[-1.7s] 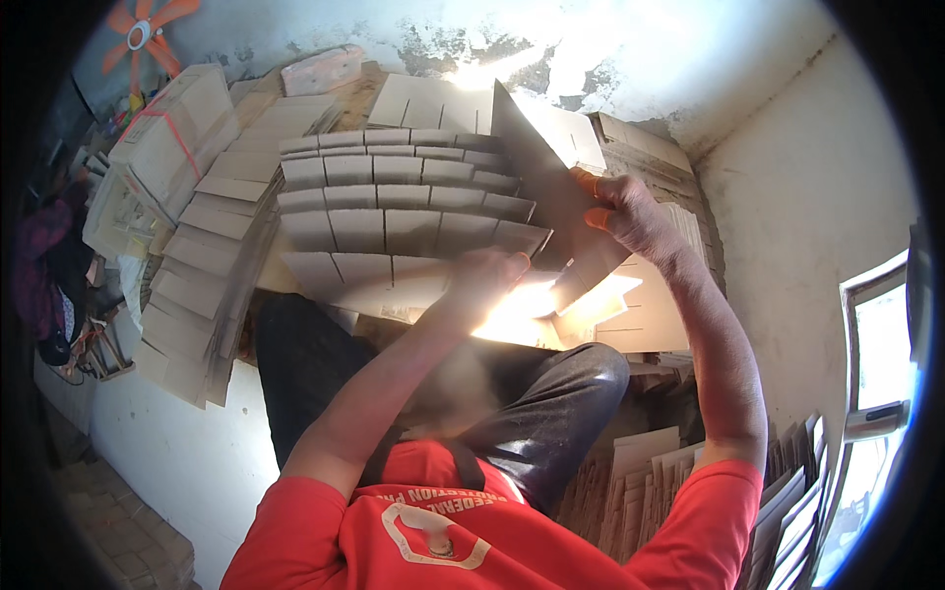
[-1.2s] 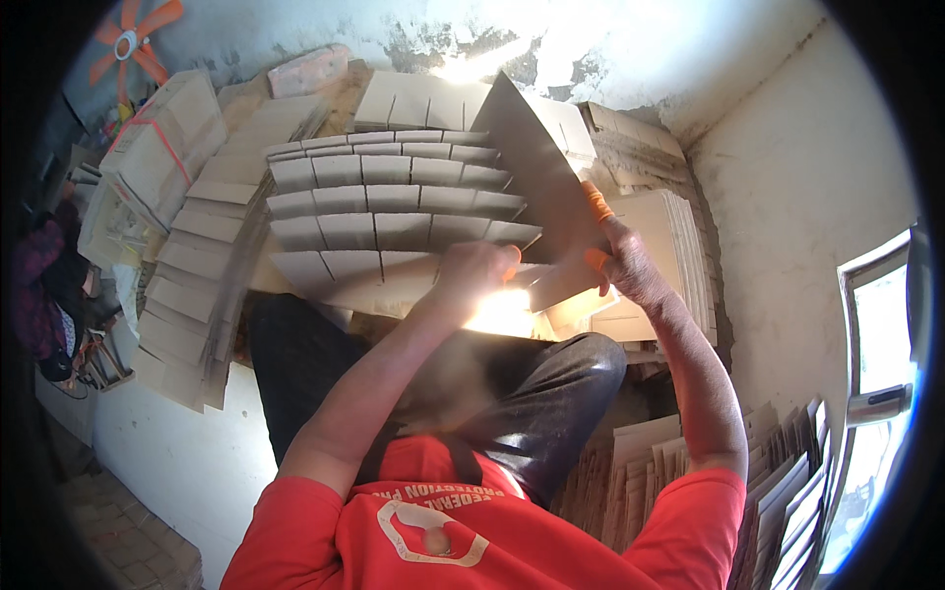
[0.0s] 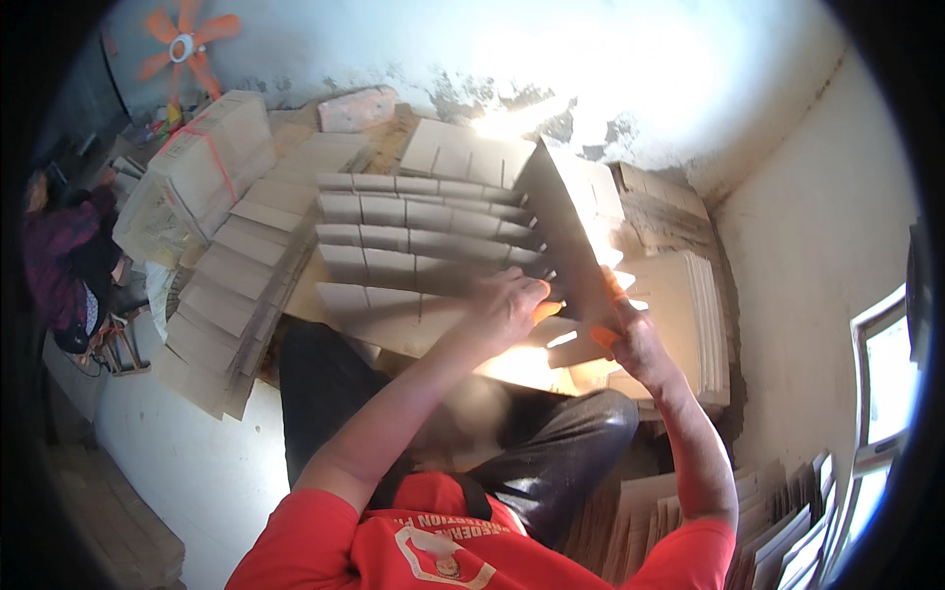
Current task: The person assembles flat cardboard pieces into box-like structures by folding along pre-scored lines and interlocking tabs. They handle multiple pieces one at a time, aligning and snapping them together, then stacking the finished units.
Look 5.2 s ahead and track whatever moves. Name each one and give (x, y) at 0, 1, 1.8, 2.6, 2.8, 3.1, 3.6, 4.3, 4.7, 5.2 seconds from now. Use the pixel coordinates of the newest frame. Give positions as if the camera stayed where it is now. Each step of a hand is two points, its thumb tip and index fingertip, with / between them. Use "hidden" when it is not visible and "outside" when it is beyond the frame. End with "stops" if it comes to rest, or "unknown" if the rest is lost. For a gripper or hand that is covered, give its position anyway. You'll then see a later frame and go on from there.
cardboard divider grid: (450, 263) (440, 249) (461, 274) (452, 288) (455, 276) (455, 278) (455, 280) (448, 288) (456, 277) (457, 272)
slotted cardboard sheet: (565, 243) (567, 255) (562, 250) (554, 247) (556, 241) (557, 244) (552, 244) (542, 242) (545, 249) (557, 275)
left hand: (553, 308)/(543, 296) (561, 317)/(543, 303) (493, 205)/(496, 193) (483, 206)/(482, 200) (505, 199)/(499, 185) (483, 224)/(489, 222) (485, 220)/(487, 219) (474, 205)/(481, 200) (491, 190)/(500, 168) (554, 233)/(537, 204)
right hand: (604, 332)/(605, 272) (597, 267)/(591, 239) (570, 256)/(570, 201) (569, 255)/(559, 204) (572, 247)/(561, 198) (574, 248)/(562, 198) (565, 236)/(554, 194) (560, 253)/(552, 209) (552, 218)/(568, 190) (593, 280)/(616, 241)

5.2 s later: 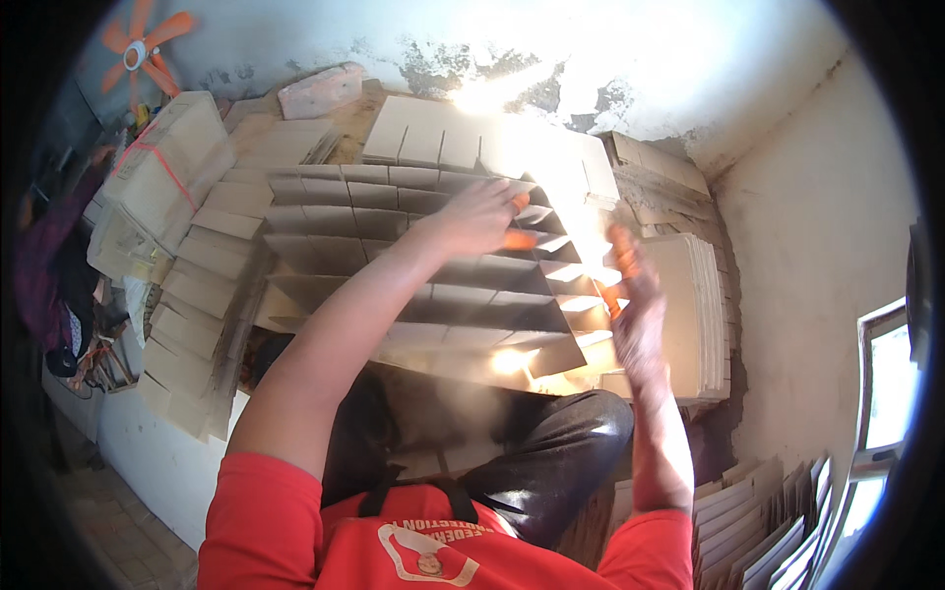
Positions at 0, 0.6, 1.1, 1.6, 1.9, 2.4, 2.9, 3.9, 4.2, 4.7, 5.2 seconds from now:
cardboard divider grid: (436, 265) (437, 247) (441, 246) (441, 246) (441, 246) (436, 245) (434, 240) (436, 233) (436, 245) (425, 251) (425, 251)
slotted cardboard sheet: (543, 280) (545, 272) (514, 312) (514, 312) hidden hidden hidden hidden hidden hidden hidden
slotted cardboard sheet: (664, 310) (664, 310) (666, 309) (774, 248) (611, 235) (549, 240) (501, 254) (468, 245) (467, 261) (491, 278) (491, 278)
slotted cardboard sheet: hidden hidden hidden hidden hidden hidden hidden (646, 345) (646, 345) (646, 345) (669, 312)
left hand: (541, 225)/(521, 190) (575, 258)/(580, 217) (463, 345)/(448, 293) (393, 329)/(384, 292) (459, 333)/(458, 301) (462, 316)/(466, 305) (464, 316)/(467, 310) (454, 313)/(469, 307) (461, 314)/(470, 311) (500, 336)/(505, 280) (504, 345)/(510, 284)
right hand: (586, 285)/(613, 237) (672, 331)/(698, 307) (686, 327)/(713, 316) (785, 294)/(799, 264) (700, 265)/(709, 181) (642, 253)/(639, 172) (565, 260)/(551, 193) (523, 267)/(513, 258) (517, 262)/(510, 254) (662, 270)/(675, 245) (699, 343)/(715, 333)

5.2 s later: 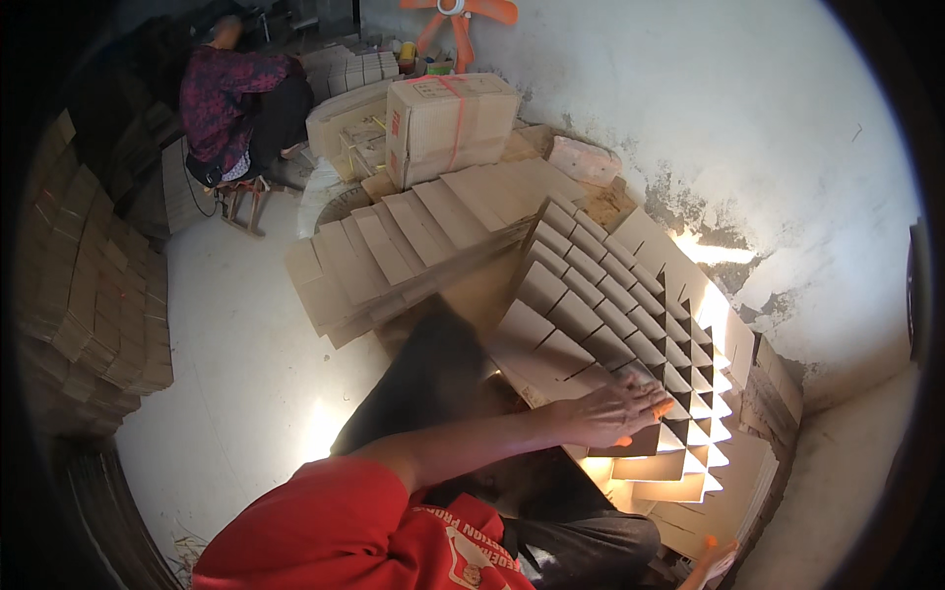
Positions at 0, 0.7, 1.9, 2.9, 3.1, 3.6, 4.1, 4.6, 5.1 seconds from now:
slotted cardboard sheet: (723, 494) (758, 374) (683, 330) (655, 331) (655, 329) (635, 335) (628, 363) stops
slotted cardboard sheet: hidden hidden hidden (727, 494) (727, 494) (727, 494) (727, 494) (721, 497) (825, 457)
left hand: (630, 440)/(667, 399) (603, 380)/(611, 369) (606, 376)/(610, 372) (598, 381)/(609, 381) (595, 383)/(605, 382) (601, 386)/(602, 384) (608, 402)/(632, 371) (604, 441)/(649, 402) (551, 355)/(565, 320)
right hand: (720, 537)/(736, 536) (777, 440)/(807, 404) (708, 382)/(724, 345) (662, 399)/(661, 386) (665, 404)/(668, 373) (643, 411)/(644, 375) (662, 429)/(669, 405) (700, 544)/(723, 540) (773, 522)/(802, 514)

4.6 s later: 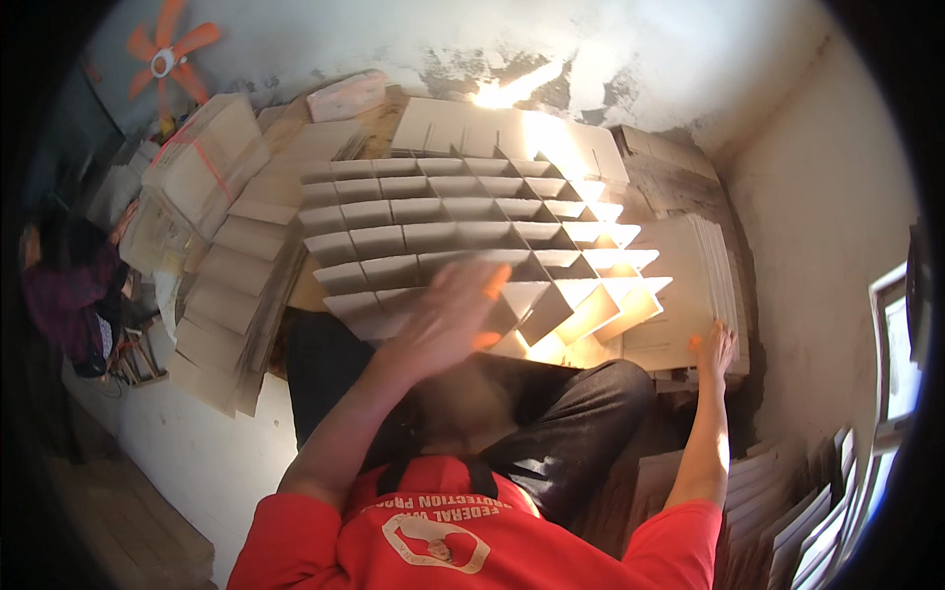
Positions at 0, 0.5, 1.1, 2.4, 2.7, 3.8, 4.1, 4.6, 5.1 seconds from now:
cardboard divider grid: (472, 243) (472, 243) (430, 237) (436, 237) (445, 238) (368, 269) (368, 269) (368, 269) (352, 293)
slotted cardboard sheet: (679, 288) (756, 194) (437, 173) (398, 213) (404, 244) (405, 245) (405, 245) (405, 245) hidden
slotted cardboard sheet: hidden hidden hidden (661, 313) (661, 313) (683, 272) (689, 267) (728, 193) (293, 230)
left hand: (492, 332)/(501, 270) (376, 299)/(357, 264) (405, 298)/(405, 287) (401, 291)/(410, 286) (416, 294)/(415, 289) (339, 340)/(302, 312) (338, 340)/(304, 314) (347, 327)/(311, 294) (356, 310)/(341, 275)
right hand: (696, 339)/(716, 322) (749, 285)/(775, 260) (555, 215)/(551, 137) (467, 246)/(447, 208) (443, 289)/(428, 247) (699, 314)/(720, 308) (711, 311)/(727, 303) (777, 261)/(784, 253) (505, 215)/(502, 133)

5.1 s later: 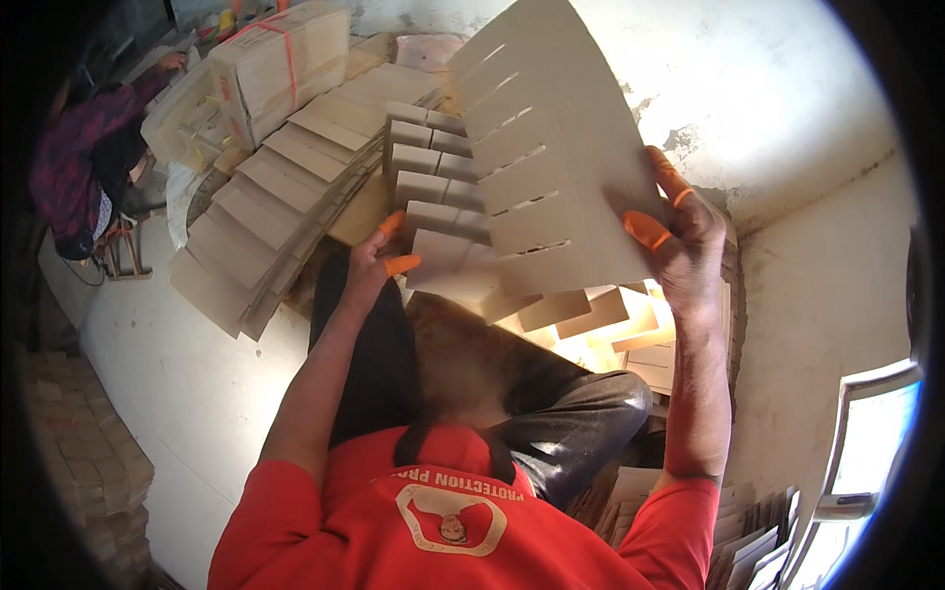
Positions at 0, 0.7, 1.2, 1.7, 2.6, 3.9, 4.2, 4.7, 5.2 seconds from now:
cardboard divider grid: (480, 236) (473, 236) (480, 221) (483, 223) (495, 221) (514, 221) (520, 224) (528, 228) (527, 228)
slotted cardboard sheet: (558, 155) (500, 153) (479, 137) (477, 141) (461, 157) (448, 164) (448, 169) (452, 173) (455, 176)
left hand: (413, 257)/(405, 218) (423, 279)/(418, 263) (427, 281)/(427, 269) (430, 275)/(408, 278) (431, 275)/(406, 276) (432, 278)/(420, 275) (431, 275)/(429, 265) (407, 235)/(401, 212) (414, 244)/(416, 234)
right hand: (633, 218)/(651, 154) (576, 198)/(581, 141) (566, 187)/(567, 129) (560, 203)/(559, 152) (524, 214)/(516, 164) (497, 219)/(476, 163) (494, 223)/(474, 161) (501, 228)/(482, 160) (496, 225)/(484, 186)

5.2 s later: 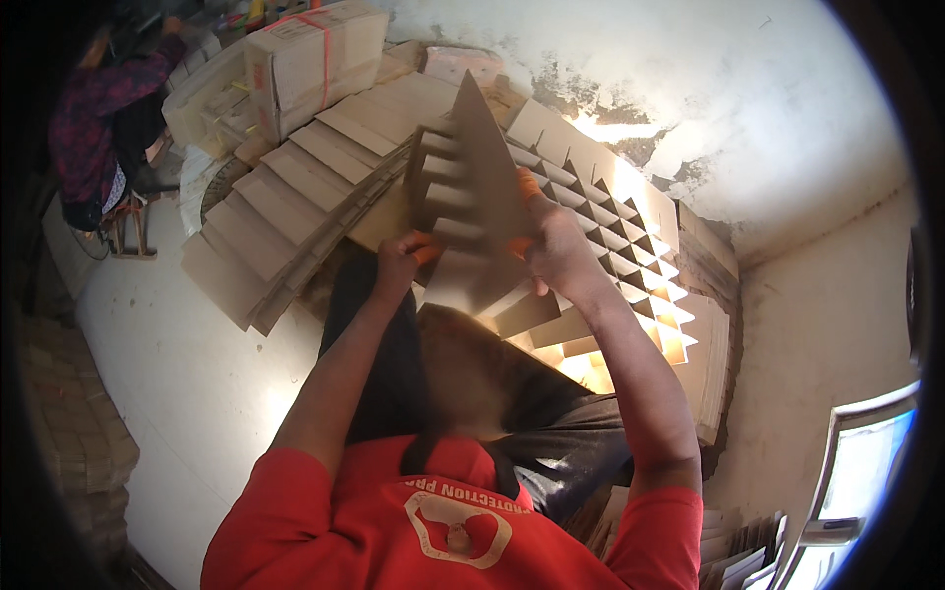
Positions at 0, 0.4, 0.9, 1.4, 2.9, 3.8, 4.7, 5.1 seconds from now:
cardboard divider grid: (546, 248) (541, 245) (537, 250) (525, 256) (446, 86) (459, 163) stops
slotted cardboard sheet: (490, 192) (478, 222) (518, 229) hidden hidden hidden hidden hidden
slotted cardboard sheet: (694, 361) (694, 361) (694, 361) (694, 361) (660, 311) (646, 332) (540, 313) (586, 271)
slotted cardboard sheet: hidden hidden hidden hidden hidden (695, 355) (691, 345) (676, 342)
left hand: (431, 253)/(434, 244) (430, 257)/(437, 246) (446, 297)/(432, 237) (509, 239)/(557, 191) (302, 162)/(340, 121) (436, 230)/(431, 227) (468, 321)/(476, 331) (487, 307)/(497, 315)
right hand: (522, 243)/(513, 204) (495, 279)/(491, 221) (588, 227)/(613, 201) (589, 316)/(601, 268) (667, 346)/(697, 325) (674, 392)/(688, 397) (699, 395)/(708, 398) (695, 368)/(703, 366)

